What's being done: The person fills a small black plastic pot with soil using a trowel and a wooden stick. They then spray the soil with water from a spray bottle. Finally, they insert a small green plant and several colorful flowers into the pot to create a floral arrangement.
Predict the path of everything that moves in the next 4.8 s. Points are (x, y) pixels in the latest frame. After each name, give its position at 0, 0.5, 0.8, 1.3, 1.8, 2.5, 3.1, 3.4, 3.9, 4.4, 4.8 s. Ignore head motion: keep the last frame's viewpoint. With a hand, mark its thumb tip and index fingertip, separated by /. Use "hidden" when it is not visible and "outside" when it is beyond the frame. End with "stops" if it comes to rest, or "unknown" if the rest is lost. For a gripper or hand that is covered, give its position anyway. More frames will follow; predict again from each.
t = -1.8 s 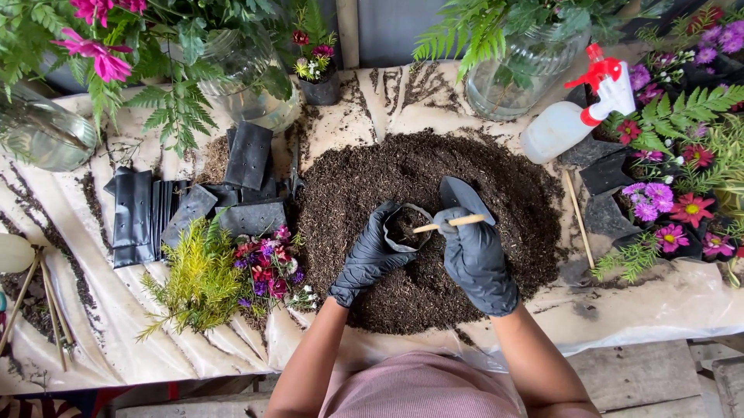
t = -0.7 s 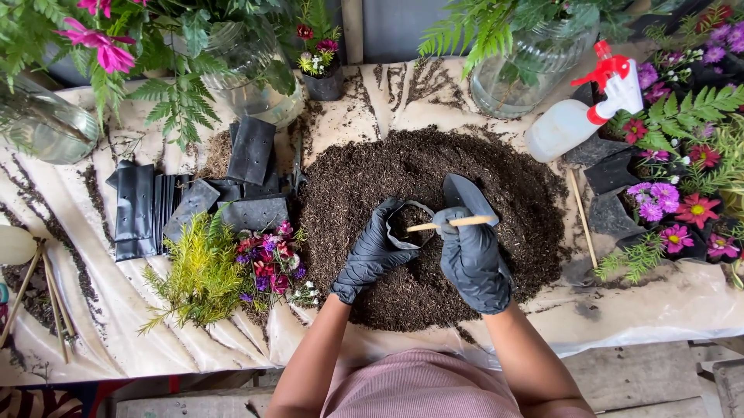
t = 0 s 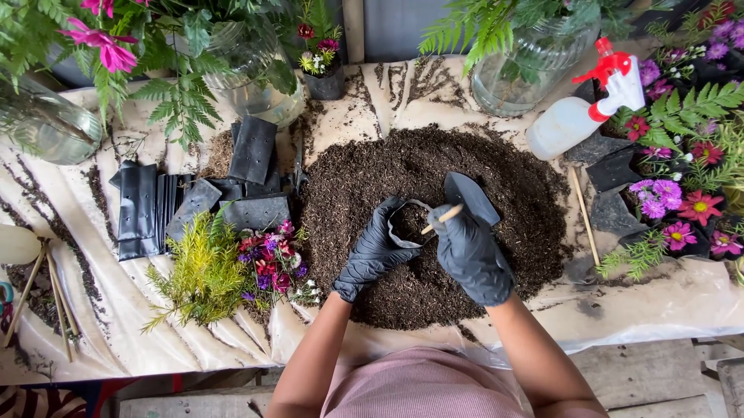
wooden stick: (442, 219) (451, 214) (433, 214) (462, 228) (436, 198) (450, 200) (469, 218) (499, 193) (456, 152) stops
black garden trowel: (478, 208) (478, 208) (478, 208) (478, 208) (478, 208) (478, 208) (478, 208) (478, 208) (478, 208) (479, 223) (554, 220)
right hand: (439, 217)/(436, 217) (442, 206)/(438, 207) (431, 203)/(423, 209) (448, 221)/(444, 229) (431, 201)/(431, 201) (442, 186)/(436, 193) (460, 218)/(456, 218) (489, 208)/(488, 196) (449, 157)/(445, 154) (493, 236)/(494, 233) (563, 233)/(576, 235)

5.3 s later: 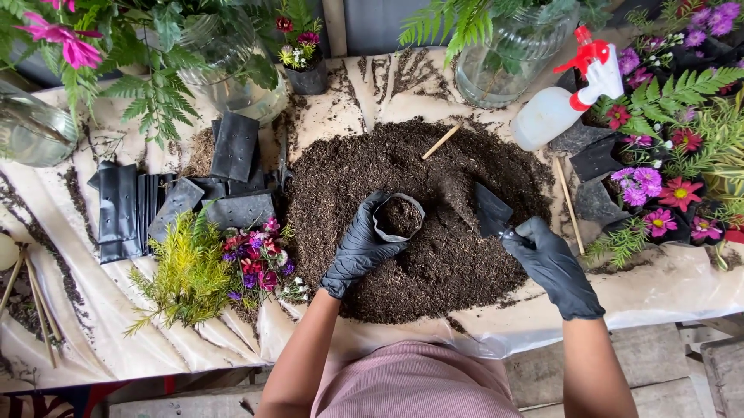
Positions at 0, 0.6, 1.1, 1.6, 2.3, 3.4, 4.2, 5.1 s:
black garden trowel: (502, 226) (439, 233) (494, 238) (481, 241) (446, 225) (462, 232) (465, 240) (441, 230)
right hand: (509, 243)/(516, 237) (488, 238)/(497, 234) (515, 253)/(531, 250) (498, 256)/(506, 251) (467, 241)/(474, 228) (497, 241)/(498, 240) (483, 260)/(487, 249) (459, 216)/(471, 196)

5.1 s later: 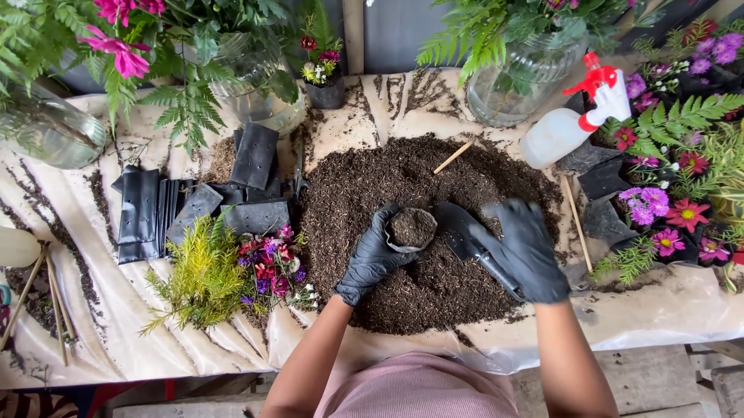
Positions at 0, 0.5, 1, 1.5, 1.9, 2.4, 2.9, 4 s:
wooden stick: (453, 157) (487, 191) (432, 214) (445, 225) (449, 210) (420, 213) (467, 219) (464, 226)
right hand: (470, 227)/(482, 209) (460, 187)/(447, 191) (411, 216)/(406, 220) (427, 223)/(422, 228) (428, 210)/(421, 215) (405, 215)/(404, 226) (436, 216)/(428, 225) (438, 222)/(430, 230)

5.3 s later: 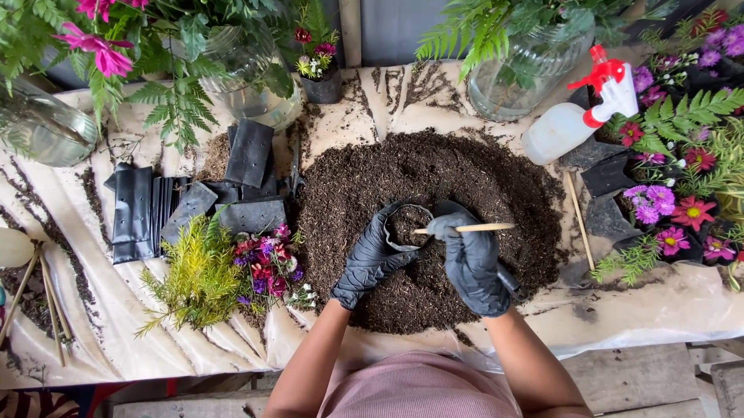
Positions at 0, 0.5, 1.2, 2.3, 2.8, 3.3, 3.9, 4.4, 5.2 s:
wooden stick: (464, 229) (437, 220) (456, 214) (435, 222) (457, 235) (505, 172) stops
black garden trowel: (499, 265) (499, 265) (499, 265) (499, 265) (499, 265) (499, 265) (498, 252) (487, 250) (479, 244)
left hand: (420, 257)/(400, 203) (417, 258)/(389, 211) (425, 246)/(410, 247) (406, 265)/(371, 212) (414, 276)/(373, 219) (420, 258)/(399, 207) (418, 260)/(397, 211) (414, 256)/(387, 205) (419, 255)/(396, 205)
right hand: (434, 223)/(426, 230) (421, 211)/(418, 225) (437, 210)/(431, 221) (411, 216)/(405, 223) (439, 232)/(428, 241) (494, 171)/(486, 172) (505, 267)/(514, 257) (521, 245)/(521, 239) (505, 248)/(509, 250)

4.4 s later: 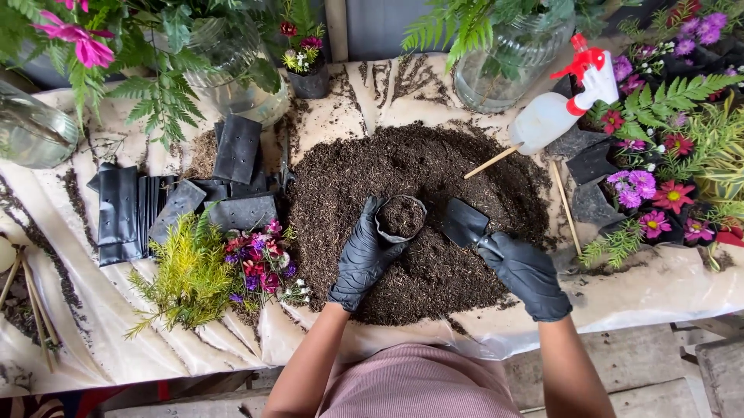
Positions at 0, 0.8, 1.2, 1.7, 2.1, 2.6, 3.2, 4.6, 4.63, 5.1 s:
black garden trowel: (475, 236) (468, 225) (476, 213) (470, 240) (465, 230) (492, 227) (477, 234) stops
right hand: (509, 234)/(509, 229) (493, 236)/(497, 238) (482, 235)/(479, 235) (494, 256)/(485, 247) (507, 246)/(492, 240) (510, 251)/(505, 245) (505, 253)/(497, 248) (427, 250)/(444, 209) (421, 249)/(441, 204) (408, 238)/(427, 195)

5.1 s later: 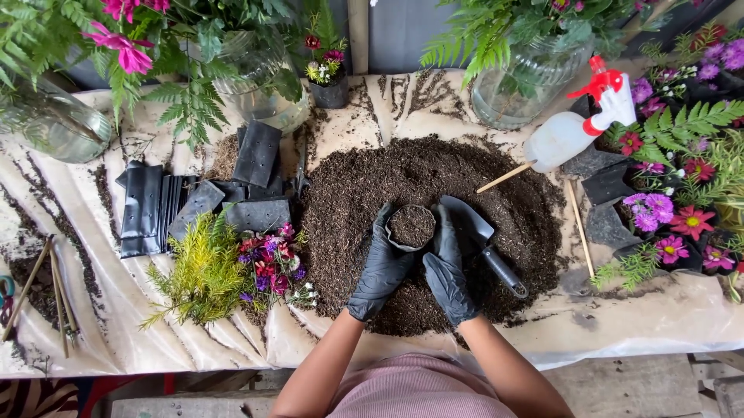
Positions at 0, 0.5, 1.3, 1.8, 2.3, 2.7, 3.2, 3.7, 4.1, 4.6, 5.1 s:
spray bottle with red and white nozzle: (573, 131) (573, 131) (573, 131) (573, 131) (573, 131) (573, 131) (573, 131) (573, 131) (573, 131) (570, 134) (633, 245)
left hand: (418, 247)/(388, 203) (389, 235)/(383, 203) (400, 224)/(378, 177) (407, 260)/(389, 211) (395, 238)/(378, 192) (353, 215)/(352, 185) (342, 206)/(375, 174) (372, 191)/(406, 195) (405, 259)/(387, 195) (422, 256)/(396, 201) (420, 257)/(398, 204)
right hand: (418, 249)/(439, 207) (457, 226)/(434, 210) (449, 220)/(432, 192) (400, 262)/(412, 198) (440, 229)/(423, 194) (451, 216)/(431, 181) (419, 261)/(442, 182) (395, 263)/(431, 181) (556, 207)/(572, 195) (580, 105)/(610, 88) (643, 212)/(618, 195)

